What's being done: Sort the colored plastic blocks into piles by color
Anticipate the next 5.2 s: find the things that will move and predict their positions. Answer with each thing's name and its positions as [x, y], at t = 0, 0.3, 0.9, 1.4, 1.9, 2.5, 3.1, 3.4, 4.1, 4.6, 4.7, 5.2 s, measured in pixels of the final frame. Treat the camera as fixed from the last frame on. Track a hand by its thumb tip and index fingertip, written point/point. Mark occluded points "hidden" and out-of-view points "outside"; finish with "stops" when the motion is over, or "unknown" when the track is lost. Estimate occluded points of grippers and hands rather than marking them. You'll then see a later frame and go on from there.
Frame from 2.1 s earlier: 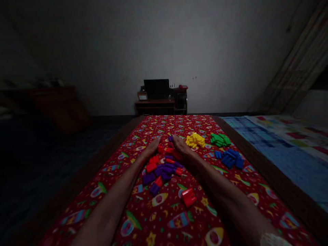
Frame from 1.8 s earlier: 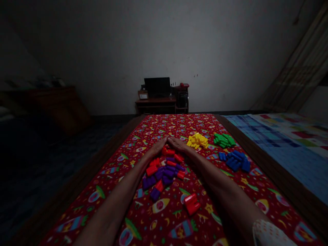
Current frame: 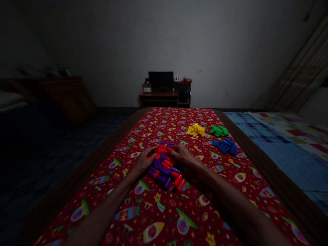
red plastic block: [170, 150] [186, 147] [198, 144] [200, 144] [200, 144] [200, 144] hidden hidden hidden hidden hidden hidden
red plastic block: [162, 149] [162, 149] [162, 149] [166, 146] [195, 143] [198, 141] hidden hidden hidden hidden hidden hidden
red plastic block: hidden [157, 156] [157, 156] [157, 155] [157, 154] [166, 148] [193, 147] hidden hidden hidden hidden hidden
red plastic block: hidden hidden hidden hidden hidden hidden [149, 158] [150, 152] [184, 149] [189, 153] [190, 153] [193, 149]
left hand: [156, 154]/[158, 149] [155, 154]/[158, 151] [155, 152]/[156, 148] [165, 146]/[164, 146] [157, 153]/[156, 151] [164, 151]/[162, 146] [152, 157]/[152, 156] [154, 156]/[153, 150] [166, 162]/[169, 157] [168, 166]/[168, 163] [167, 165]/[168, 161] [166, 167]/[165, 163]
right hand: [172, 152]/[169, 152] [197, 143]/[193, 143] [197, 146]/[193, 141] [178, 152]/[173, 145] [195, 144]/[191, 140] [180, 147]/[176, 143] [196, 145]/[195, 143] [193, 143]/[190, 142] [188, 149]/[188, 152] [190, 148]/[187, 147] [181, 154]/[178, 153] [174, 163]/[174, 163]

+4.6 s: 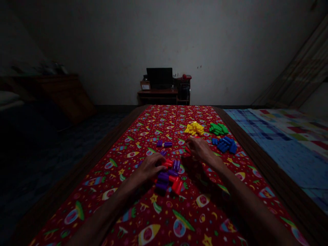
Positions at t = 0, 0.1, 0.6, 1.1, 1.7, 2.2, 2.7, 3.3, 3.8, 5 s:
red plastic block: [169, 163] [167, 162] [165, 161] [182, 141] hidden hidden hidden hidden hidden hidden
red plastic block: hidden hidden hidden [160, 163] [162, 157] [190, 144] [190, 144] hidden hidden hidden
red plastic block: [153, 175] [153, 175] [153, 175] [153, 175] [153, 175] [153, 175] [156, 171] [169, 151] [196, 138] hidden
left hand: [165, 166]/[166, 163] [164, 165]/[166, 161] [163, 167]/[162, 163] [162, 160]/[163, 154] [162, 153]/[160, 151] [152, 171]/[157, 164] [156, 173]/[159, 163] [159, 153]/[163, 151] [177, 191]/[184, 179] [176, 192]/[181, 178]
right hand: [188, 147]/[185, 146] [178, 153]/[175, 153] [171, 163]/[171, 163] [188, 145]/[185, 144] [175, 150]/[169, 145] [192, 139]/[190, 141] [189, 139]/[185, 139] [172, 155]/[169, 153] [196, 139]/[195, 139] [194, 138]/[192, 139]

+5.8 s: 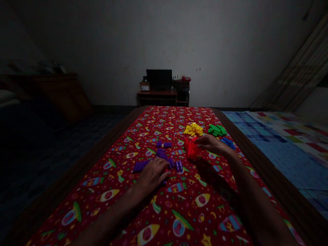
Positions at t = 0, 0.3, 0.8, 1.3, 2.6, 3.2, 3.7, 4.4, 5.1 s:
left hand: [168, 172]/[170, 166] [167, 172]/[169, 166] [162, 166]/[167, 159] [156, 164]/[161, 160] [157, 158]/[157, 159] [160, 166]/[164, 159] [163, 161]/[166, 159] [162, 163]/[162, 159] [150, 157]/[153, 153]
right hand: [196, 148]/[194, 148] [204, 147]/[200, 147] [181, 163]/[174, 164] [162, 177]/[159, 166] [160, 174]/[161, 164] [164, 165]/[164, 160] [169, 155]/[165, 155] [199, 149]/[200, 148] [178, 168]/[172, 158]

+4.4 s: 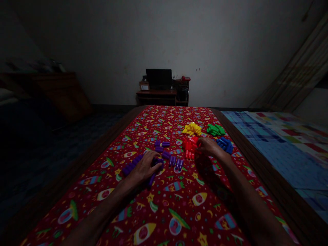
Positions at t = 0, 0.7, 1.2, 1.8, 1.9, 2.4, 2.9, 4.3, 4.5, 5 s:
purple plastic block: [166, 145] [166, 145] [166, 145] [166, 145] [166, 145] [166, 145] [166, 145] [207, 166] hidden hidden
purple plastic block: [179, 164] [173, 162] [193, 163] [217, 164] [219, 165] [217, 164] [219, 164] [219, 164] [219, 164] hidden
purple plastic block: [159, 162] [159, 162] [159, 162] [159, 162] [159, 162] [159, 162] [159, 162] [159, 162] [159, 162] [169, 164]
left hand: [160, 163]/[160, 159] [148, 156]/[151, 152] [160, 162]/[164, 158] [158, 161]/[162, 158] [157, 161]/[162, 158] [152, 157]/[157, 156] [152, 156]/[156, 156] [163, 144]/[164, 140] [176, 151]/[174, 141] [176, 169]/[181, 164]
right hand: [197, 149]/[198, 148] [176, 168]/[170, 158] unknown

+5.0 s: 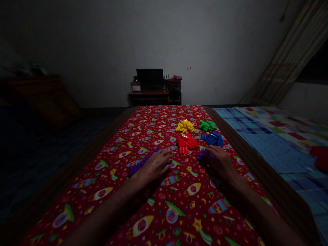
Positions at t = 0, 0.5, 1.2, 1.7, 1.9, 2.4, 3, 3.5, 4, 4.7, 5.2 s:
purple plastic block: [166, 162] [172, 160] [200, 154] hidden hidden hidden hidden hidden hidden hidden hidden
purple plastic block: hidden hidden hidden hidden [181, 168] [185, 167] [202, 156] [203, 155] hidden hidden hidden
left hand: [171, 165]/[175, 159] [176, 165]/[175, 150] [164, 158]/[167, 154] [171, 161]/[173, 152] [179, 164]/[180, 157] [183, 165]/[185, 159] [169, 161]/[170, 154] [168, 160]/[170, 156] [161, 155]/[161, 152] [169, 163]/[171, 157] [161, 169]/[166, 164]
right hand: [207, 155]/[203, 153] [197, 166]/[191, 159] [203, 156]/[200, 152] [193, 167]/[187, 163] [186, 174]/[181, 164] [188, 172]/[185, 163] [205, 157]/[202, 150] [208, 155]/[205, 152] [215, 150]/[211, 149] [205, 156]/[202, 152] [216, 149]/[213, 148]

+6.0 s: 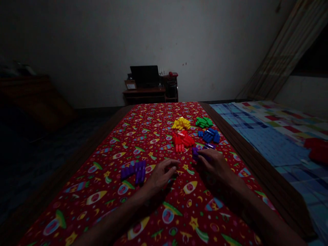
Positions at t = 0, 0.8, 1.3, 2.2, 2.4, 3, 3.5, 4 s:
purple plastic block: [140, 176] [140, 176] [154, 175] [177, 174] [180, 172] [192, 154] hidden hidden
purple plastic block: [140, 166] [140, 166] [140, 166] [140, 166] [140, 166] [163, 167] [190, 159] [202, 154]
left hand: [177, 168]/[180, 166] [176, 170]/[181, 171] [152, 170]/[157, 160] [181, 180]/[184, 171] [177, 176]/[181, 168] [167, 174]/[168, 159] [171, 174]/[173, 161] [141, 168]/[144, 160]
right hand: [199, 158]/[196, 156] [208, 147]/[208, 155] [212, 145]/[207, 148] [185, 178]/[176, 168] [187, 175]/[181, 169] [198, 159]/[193, 155] [197, 162]/[191, 160] [208, 151]/[206, 153]

